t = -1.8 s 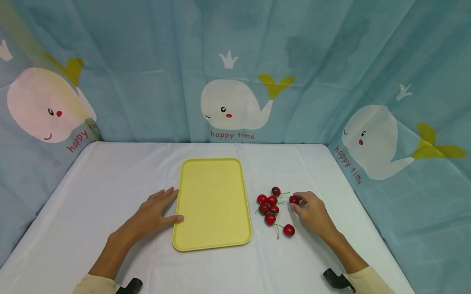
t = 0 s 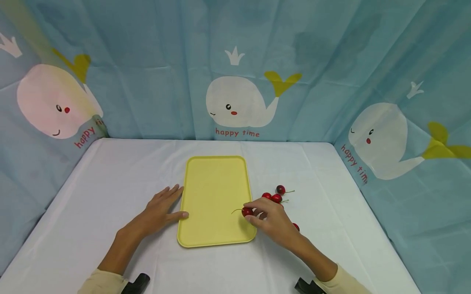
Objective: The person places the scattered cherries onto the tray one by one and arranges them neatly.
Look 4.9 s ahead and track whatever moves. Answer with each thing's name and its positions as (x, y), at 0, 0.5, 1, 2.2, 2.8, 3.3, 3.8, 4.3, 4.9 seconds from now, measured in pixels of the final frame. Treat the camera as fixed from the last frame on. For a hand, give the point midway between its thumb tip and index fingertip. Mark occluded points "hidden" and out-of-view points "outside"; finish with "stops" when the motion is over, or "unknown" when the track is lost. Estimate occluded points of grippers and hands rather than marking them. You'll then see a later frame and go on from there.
dark red cherry: (247, 212) (234, 219) (220, 226) (201, 236) stops
right hand: (240, 215) (227, 222) (213, 230) (194, 239) (207, 232) (224, 228) (241, 228) (253, 225) (272, 222)

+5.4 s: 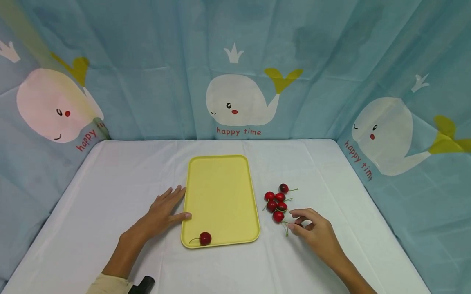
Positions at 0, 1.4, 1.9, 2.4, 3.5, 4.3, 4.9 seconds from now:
red cherry: (298, 227) (298, 229) (296, 227) (287, 222) (261, 218) (242, 219) (227, 221)
right hand: (286, 221) (290, 231) (288, 229) (280, 225) (255, 220) (235, 223) (220, 224)

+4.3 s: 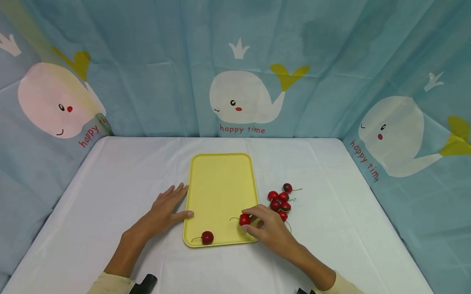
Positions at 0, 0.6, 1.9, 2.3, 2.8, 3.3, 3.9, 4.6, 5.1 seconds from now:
red cherry: (245, 220) (230, 221) (212, 221) (207, 222) stops
right hand: (238, 223) (222, 224) (203, 224) (200, 224) (201, 224) (203, 226) (216, 223) (233, 222) (248, 219)

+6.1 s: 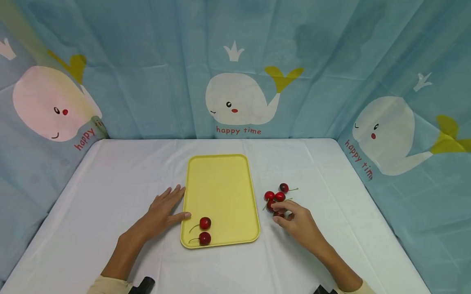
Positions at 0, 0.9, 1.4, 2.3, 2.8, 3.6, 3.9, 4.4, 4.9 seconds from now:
red cherry: (279, 216) (280, 219) (279, 219) (277, 215) (267, 210) (248, 206) (242, 206) (234, 206) (226, 207)
right hand: (269, 216) (276, 221) (275, 222) (272, 219) (262, 213) (242, 210) (237, 209) (228, 210) (221, 210)

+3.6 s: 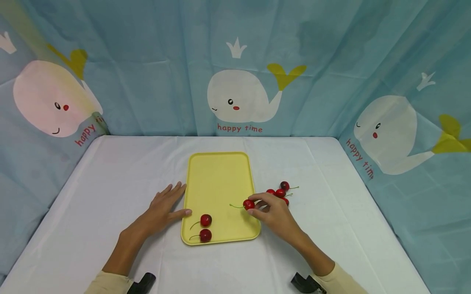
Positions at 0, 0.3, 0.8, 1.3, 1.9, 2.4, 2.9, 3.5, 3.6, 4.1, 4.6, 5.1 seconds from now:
red cherry: (249, 204) (243, 204) (235, 204) (227, 205) (218, 207) (213, 206) (210, 206) stops
right hand: (243, 208) (238, 207) (229, 208) (222, 208) (211, 211) (205, 209) (203, 209) (204, 208) (206, 208) (216, 206) (230, 207) (244, 203)

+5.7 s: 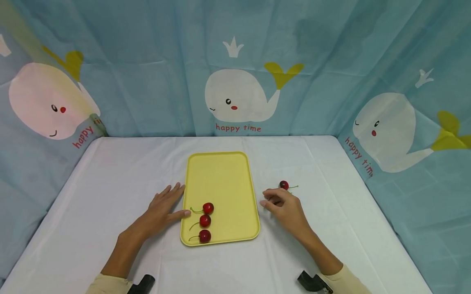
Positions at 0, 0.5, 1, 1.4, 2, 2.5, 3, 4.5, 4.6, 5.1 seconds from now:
red cherry: hidden hidden (283, 201) (285, 200) (289, 200) (290, 200) (289, 197) (264, 190) (262, 191) (253, 191)
right hand: (258, 201) (272, 197) (276, 199) (279, 202) (283, 202) (283, 201) (281, 198) (257, 192) (255, 192) (245, 194)

